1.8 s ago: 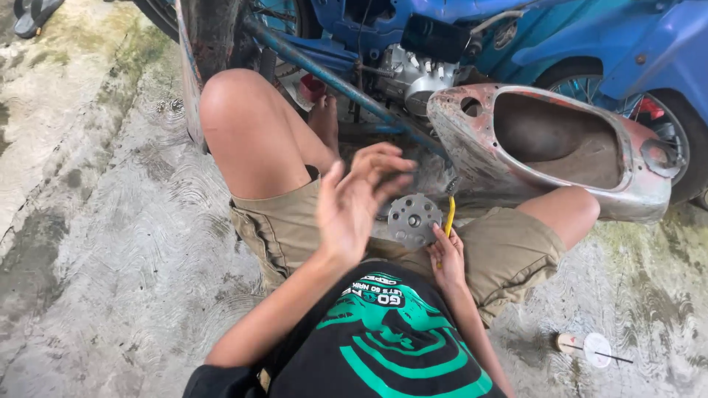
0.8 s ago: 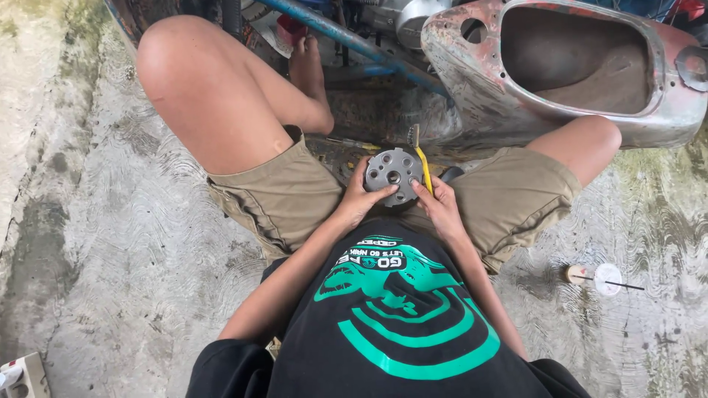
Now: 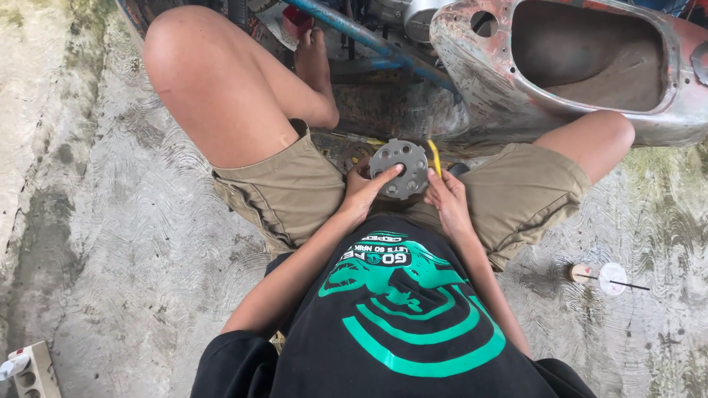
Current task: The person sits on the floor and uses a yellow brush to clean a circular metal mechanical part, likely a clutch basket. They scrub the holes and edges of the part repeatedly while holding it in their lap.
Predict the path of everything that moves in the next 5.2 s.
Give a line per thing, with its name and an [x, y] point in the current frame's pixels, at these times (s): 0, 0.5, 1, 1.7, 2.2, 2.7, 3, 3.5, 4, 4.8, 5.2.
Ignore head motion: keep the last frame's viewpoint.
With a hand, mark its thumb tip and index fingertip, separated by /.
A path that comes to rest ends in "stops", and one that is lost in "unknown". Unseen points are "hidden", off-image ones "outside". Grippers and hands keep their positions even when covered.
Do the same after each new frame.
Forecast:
round metal clutch part with holes: [398, 169] [413, 161] [396, 164] [386, 170] stops
yellow-handled wire brush: [437, 161] [444, 160] [441, 153] [401, 175] [397, 181] [404, 178] [398, 183] [398, 183] [400, 181] [395, 177] [401, 187]
left hand: [404, 167]/[389, 161] [408, 173]/[388, 150] [397, 166]/[383, 161] [386, 178]/[374, 161] [388, 179]/[374, 159] [385, 181]/[369, 159] [384, 180]/[369, 158] [386, 179]/[364, 156] [385, 179]/[370, 155] stops
right hand: [431, 169]/[429, 181] [434, 168]/[437, 180] [441, 170]/[440, 164] [405, 189]/[396, 172] [407, 192]/[400, 177] [407, 195]/[400, 182] [408, 196]/[403, 183] [403, 193]/[395, 180] [404, 191]/[396, 178] [404, 195]/[399, 182] [407, 200]/[402, 187]

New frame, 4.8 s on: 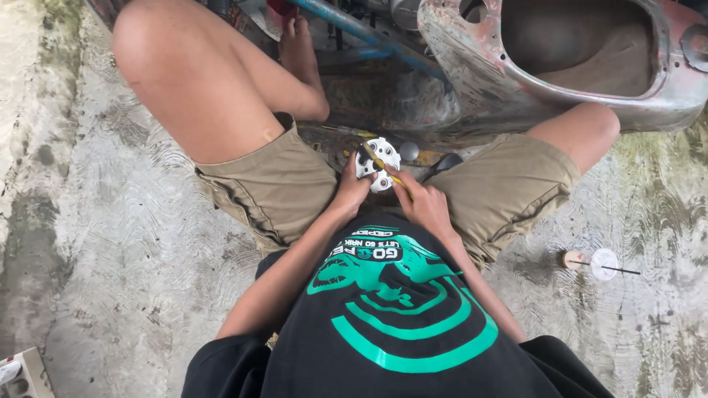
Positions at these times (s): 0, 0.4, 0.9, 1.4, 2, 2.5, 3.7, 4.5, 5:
yellow-handled wire brush: [386, 170] [393, 180] [417, 165] [415, 161] [407, 162] [379, 162] [378, 162] [379, 159] [376, 170]
left hand: [376, 173]/[360, 148] [374, 173]/[361, 146] [379, 173]/[368, 151] [391, 179]/[377, 154] [386, 173]/[370, 149] [387, 173]/[375, 159] [387, 173]/[372, 161] [389, 171]/[371, 155] [383, 175]/[363, 152]
right hand: [395, 188]/[390, 175] [399, 194]/[393, 180] [419, 180]/[416, 162] [421, 173]/[417, 159] [411, 181]/[406, 163] [390, 182]/[381, 170] [390, 183]/[383, 171] [392, 181]/[382, 167] [391, 191]/[381, 178]

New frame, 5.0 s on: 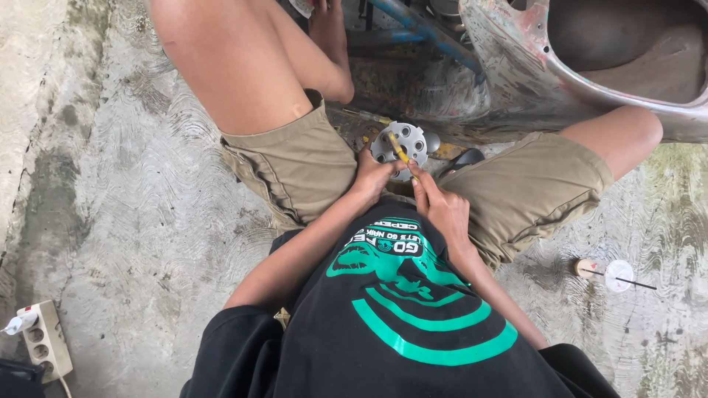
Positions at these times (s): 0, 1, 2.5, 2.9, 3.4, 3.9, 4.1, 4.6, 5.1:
yellow-handled wire brush: [404, 158] [410, 154] [414, 148] [465, 149] [424, 158] [406, 163] [423, 143] stops
left hand: [407, 164]/[388, 138] [410, 165]/[395, 135] [412, 174]/[389, 140] [408, 161]/[387, 136] [406, 158]/[386, 131] [402, 161]/[373, 128] [407, 160]/[384, 127] [403, 160]/[375, 128] [405, 160]/[377, 127]
right hand: [417, 181]/[408, 167] [417, 176]/[413, 160] [421, 176]/[412, 158] [467, 168]/[472, 144] [430, 174]/[423, 151] [420, 184]/[407, 161] [426, 171]/[416, 147] [430, 170]/[420, 147] [430, 172]/[419, 154]

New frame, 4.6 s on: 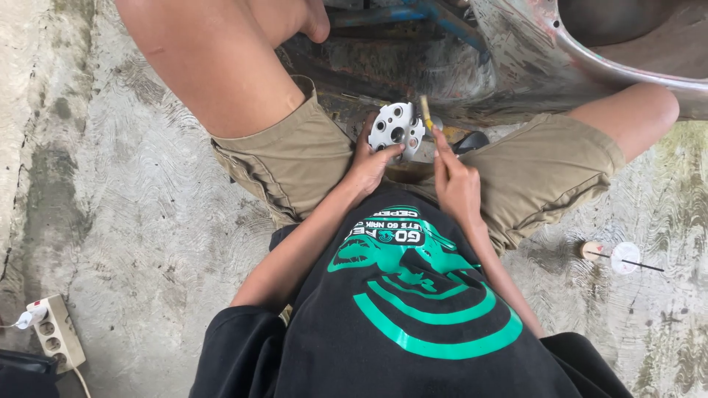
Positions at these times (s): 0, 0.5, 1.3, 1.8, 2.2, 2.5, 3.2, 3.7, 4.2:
yellow-handled wire brush: [431, 129] [431, 131] [423, 132] [423, 147] [413, 153] [408, 156] [412, 159] stops
left hand: [405, 147]/[376, 114] [408, 147]/[378, 113] [409, 149]/[382, 113] [382, 115]/[387, 111] [360, 106]/[379, 109] stops
right hand: [434, 158]/[424, 134] [435, 160]/[422, 142] [426, 163]/[418, 156] [425, 164]/[416, 145] [423, 171]/[411, 154] [421, 172]/[408, 157] stops

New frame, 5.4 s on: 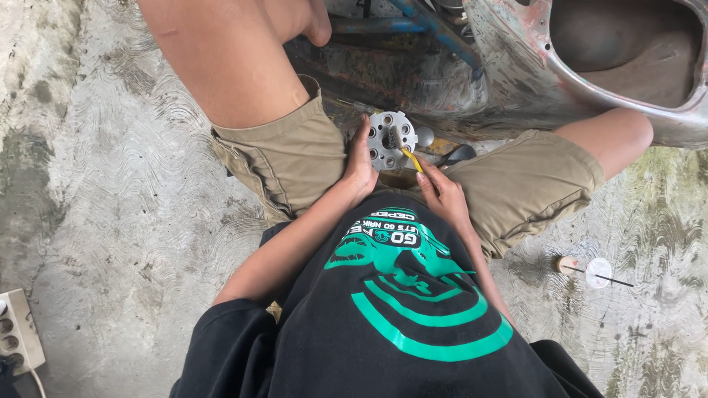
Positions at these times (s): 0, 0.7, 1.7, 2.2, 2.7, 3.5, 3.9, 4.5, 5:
yellow-handled wire brush: [414, 160] [422, 158] [437, 149] [421, 154] [416, 155] [413, 159] [420, 153] [413, 161] [405, 163]
right hand: [421, 176]/[417, 160] [421, 173]/[424, 153] [439, 165]/[456, 136] [425, 171]/[422, 158] [426, 173]/[422, 161] [418, 174]/[412, 160] [431, 169]/[425, 157] [419, 173]/[415, 161] [417, 174]/[415, 163]

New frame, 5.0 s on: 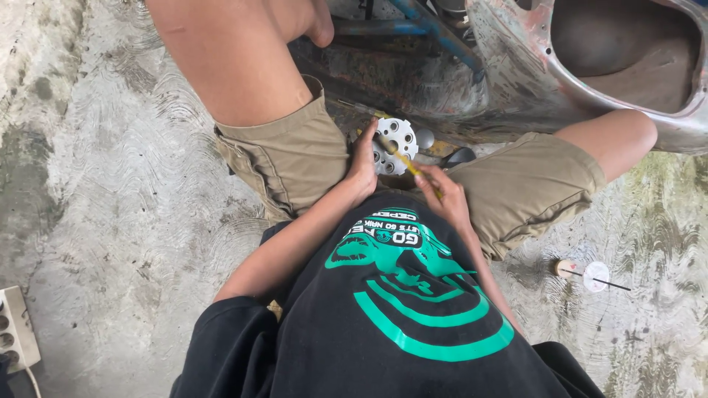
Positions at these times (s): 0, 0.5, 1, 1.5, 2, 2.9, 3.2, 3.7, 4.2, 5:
yellow-handled wire brush: [408, 165] [415, 160] [418, 157] [414, 160] [412, 163] [415, 164] [406, 172] [411, 169] [436, 151] [420, 163]
left hand: [379, 114]/[382, 120] [363, 114]/[374, 123] [355, 118]/[368, 129] [356, 116]/[369, 127] [354, 117]/[367, 127] [354, 113]/[371, 126] [352, 116]/[368, 128] [353, 112]/[372, 126] [358, 110]/[376, 127] [379, 110]/[390, 122]
right hand: [420, 175]/[418, 165] [422, 175]/[417, 162] [421, 175]/[419, 164] [414, 177]/[413, 167] [417, 180]/[414, 169] [415, 180]/[414, 170] [414, 180]/[414, 171] [415, 183]/[411, 174] [441, 170]/[440, 155] [427, 180]/[426, 160]

